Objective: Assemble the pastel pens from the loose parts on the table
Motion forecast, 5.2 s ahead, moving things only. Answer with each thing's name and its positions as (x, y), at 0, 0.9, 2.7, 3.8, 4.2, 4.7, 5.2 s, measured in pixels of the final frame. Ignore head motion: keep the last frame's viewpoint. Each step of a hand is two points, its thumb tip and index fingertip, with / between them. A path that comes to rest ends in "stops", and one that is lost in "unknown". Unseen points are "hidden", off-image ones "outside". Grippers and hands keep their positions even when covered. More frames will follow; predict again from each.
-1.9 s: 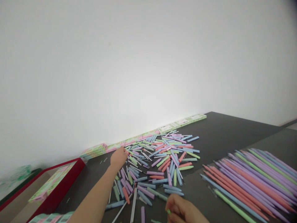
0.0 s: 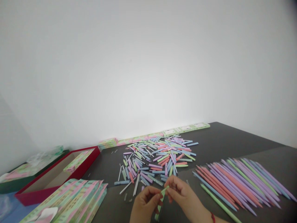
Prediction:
light green pen barrel: (159, 208) hidden (163, 193) (162, 184) (163, 182) (159, 187) (167, 190)
thin pen refill with green end: (165, 190) (163, 194) (187, 144) (168, 180) (172, 172) (172, 174) hidden
left hand: (161, 194)/(161, 197) (160, 197)/(160, 199) (157, 196)/(161, 196) (153, 181)/(156, 180) (160, 185)/(162, 183) (161, 184)/(160, 189) (169, 198)/(168, 195)
right hand: (166, 189)/(166, 190) (163, 196)/(163, 198) (188, 144)/(190, 150) (169, 180)/(170, 184) (175, 172)/(176, 175) (176, 174)/(177, 178) (172, 182)/(170, 184)

